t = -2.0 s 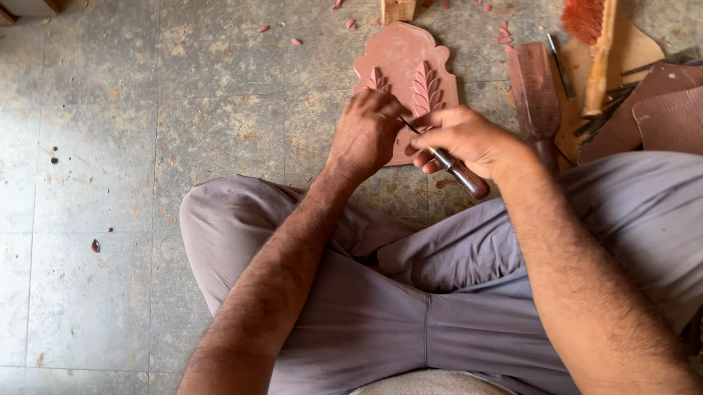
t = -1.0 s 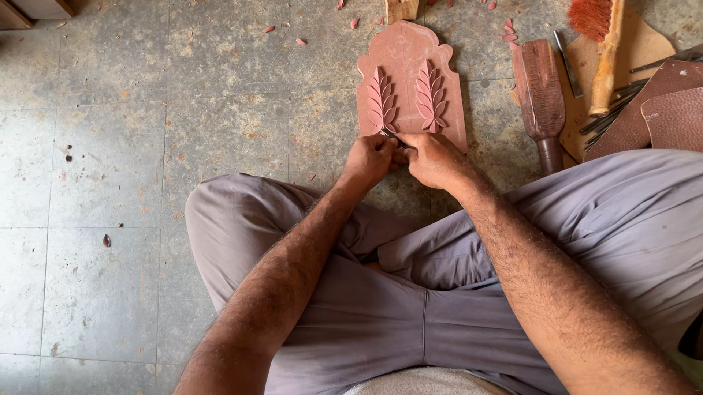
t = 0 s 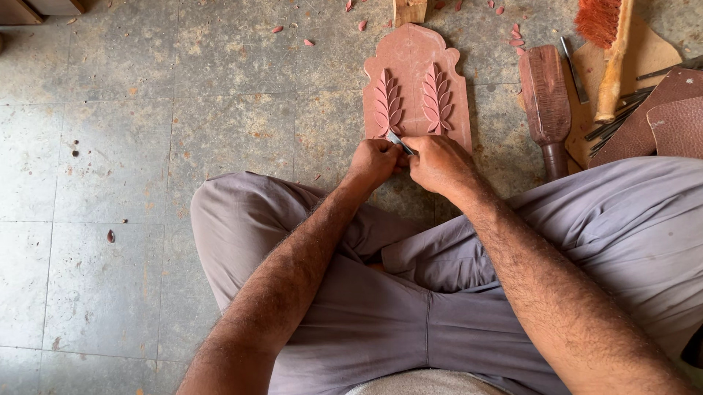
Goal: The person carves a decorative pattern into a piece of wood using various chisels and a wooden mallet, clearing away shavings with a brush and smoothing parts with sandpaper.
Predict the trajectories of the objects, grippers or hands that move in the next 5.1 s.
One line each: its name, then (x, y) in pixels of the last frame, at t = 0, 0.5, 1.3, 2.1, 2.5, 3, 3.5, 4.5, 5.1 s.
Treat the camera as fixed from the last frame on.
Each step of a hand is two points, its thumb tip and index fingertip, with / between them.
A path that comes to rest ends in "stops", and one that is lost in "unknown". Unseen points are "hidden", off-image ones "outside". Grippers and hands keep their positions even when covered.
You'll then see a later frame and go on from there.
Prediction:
chisel with dark wooden handle: (418, 158) (418, 159) (415, 162) (433, 158) (425, 169) (425, 161) (424, 164) (420, 163) (447, 142)
left hand: (401, 146)/(405, 156) (398, 145)/(402, 155) (395, 145)/(399, 152) (388, 169)/(388, 133) (396, 143)/(401, 151) (401, 145)/(402, 151) (396, 149)/(392, 151) (397, 147)/(399, 153) (374, 136)/(372, 132)
right hand: (414, 159)/(405, 138) (409, 158)/(403, 141) (407, 155)/(400, 141) (419, 143)/(418, 122) (417, 159)/(403, 140) (422, 160)/(406, 141) (425, 168)/(413, 149) (415, 163)/(403, 144) (430, 139)/(438, 147)

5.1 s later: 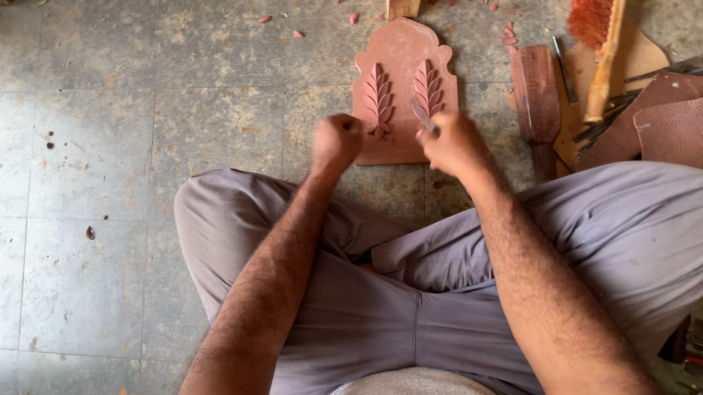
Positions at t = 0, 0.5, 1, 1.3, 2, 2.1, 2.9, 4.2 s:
carved reddish wooden plaque: (405, 94) (418, 117) (427, 116) (429, 105) (395, 86) (393, 85) (394, 92) (394, 92)
chisel with dark wooden handle: (437, 136) (466, 105) (468, 127) (472, 126) (447, 110) (447, 106) (438, 169) (370, 97)
left hand: (364, 129)/(362, 126) (416, 182)/(429, 193) (363, 141)/(356, 120) (369, 151)/(365, 150) (393, 166)/(370, 144) (392, 168)/(369, 148) (398, 176)/(402, 155) (407, 138)/(407, 134)
right hand: (420, 133)/(428, 141) (456, 98)/(460, 94) (459, 129)/(470, 120) (465, 106)/(463, 114) (430, 88)/(431, 95) (434, 85)/(426, 94) (426, 150)/(414, 155) (560, 73)/(558, 51)

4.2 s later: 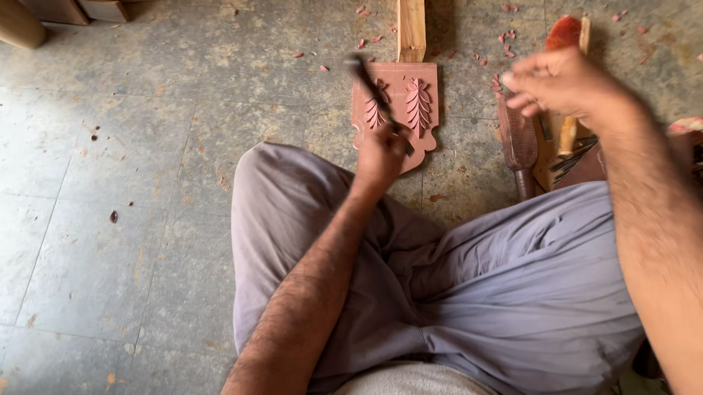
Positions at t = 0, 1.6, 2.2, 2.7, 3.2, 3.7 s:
chisel with dark wooden handle: (380, 103) (384, 81) (390, 84) (382, 77) (384, 80) (392, 81)
wooden mallet: (518, 140) hidden hidden hidden hidden (418, 39)
left hand: (406, 135)/(406, 135) (398, 100)/(400, 92) (402, 103)/(404, 94) (400, 94)/(399, 86) (400, 96)/(400, 89) (405, 96)/(403, 90)

